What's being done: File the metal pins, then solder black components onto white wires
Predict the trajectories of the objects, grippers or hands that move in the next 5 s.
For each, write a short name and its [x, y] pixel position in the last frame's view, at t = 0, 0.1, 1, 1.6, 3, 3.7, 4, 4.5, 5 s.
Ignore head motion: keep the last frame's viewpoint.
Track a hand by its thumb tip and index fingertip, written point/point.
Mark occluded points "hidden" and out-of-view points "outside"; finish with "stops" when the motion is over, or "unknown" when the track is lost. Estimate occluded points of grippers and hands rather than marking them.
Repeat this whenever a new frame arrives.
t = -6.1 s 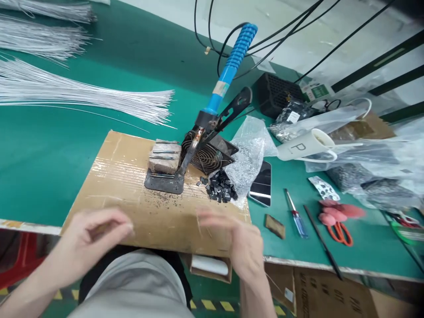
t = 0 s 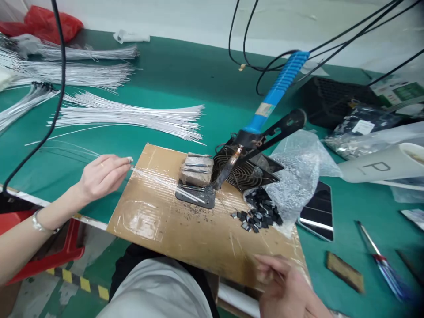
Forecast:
pair of white wires: [129, 168] [131, 179] [123, 189] [118, 199] [124, 186] [131, 175] [141, 189] [147, 193] hidden
thin solder wire: hidden [249, 251] [233, 258] [212, 251] [225, 253] [290, 258] [311, 260] [356, 264] [347, 270]
left hand: [125, 169]/[134, 171] [126, 184]/[139, 189] [127, 200]/[142, 202] [183, 241]/[187, 244] [189, 237]/[187, 249] [175, 215]/[176, 229] [182, 223]/[183, 228] [181, 223]/[178, 223] unknown
right hand: [274, 264]/[244, 256] [257, 252]/[231, 251] [203, 233]/[205, 250] [195, 242]/[196, 253] [200, 243]/[201, 250] [261, 244]/[232, 245] [366, 286]/[307, 267] [378, 288]/[327, 263] [392, 303]/[326, 266]

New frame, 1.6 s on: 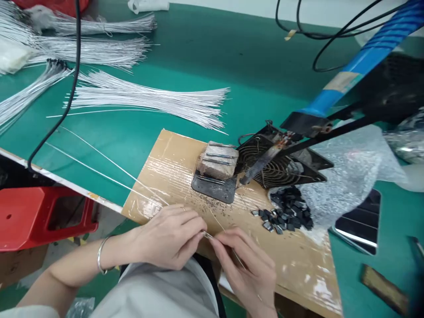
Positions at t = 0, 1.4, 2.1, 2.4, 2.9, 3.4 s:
pair of white wires: [132, 184] [139, 171] [147, 160] [156, 176] [162, 180] hidden
thin solder wire: [232, 247] [247, 252] [326, 268] [353, 273] [414, 285] [399, 290]
left hand: [200, 233]/[203, 237] [207, 230]/[204, 242] [192, 206]/[192, 220] [197, 214]/[198, 219] [196, 214]/[192, 213] unknown
right hand: [212, 236]/[213, 247] [218, 238]/[218, 245] [292, 248]/[253, 243] outside/[343, 279] outside/[368, 278] outside/[368, 281]

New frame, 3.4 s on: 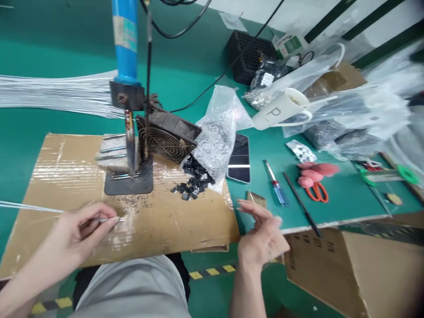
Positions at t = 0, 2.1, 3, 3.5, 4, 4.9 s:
pair of white wires: hidden [5, 217] outside outside outside outside
thin solder wire: [254, 205] hidden [161, 235] [154, 236] stops
right hand: [277, 219]/[243, 207] [217, 212]/[195, 216] [147, 219]/[137, 227] [130, 227]/[124, 225] [127, 227]/[123, 228] [127, 228]/[124, 233]

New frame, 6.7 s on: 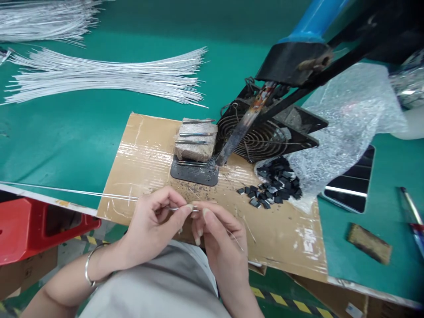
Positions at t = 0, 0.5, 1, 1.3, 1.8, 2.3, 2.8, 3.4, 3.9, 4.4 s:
right hand: [204, 210]/[194, 207] [214, 207]/[197, 206] [196, 210]/[193, 209] [196, 208]/[193, 208] [196, 210]/[192, 211] [199, 212]/[196, 218] [200, 211]/[195, 218] [200, 210]/[195, 213] stops

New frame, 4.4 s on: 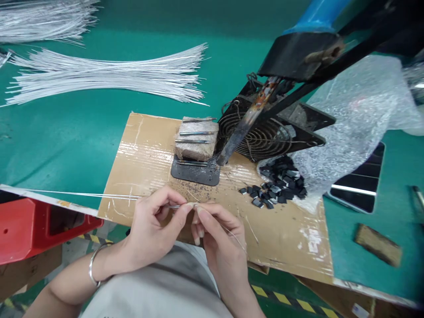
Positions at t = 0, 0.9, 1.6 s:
pair of white wires: [101, 195] [100, 194] [99, 184]
thin solder wire: [229, 231] [230, 232] [253, 227]
left hand: [187, 205]/[185, 212] [186, 207]/[185, 214] [177, 193]/[176, 200]
right hand: [201, 210]/[196, 213] [202, 208]/[198, 218] [273, 217]/[228, 210]

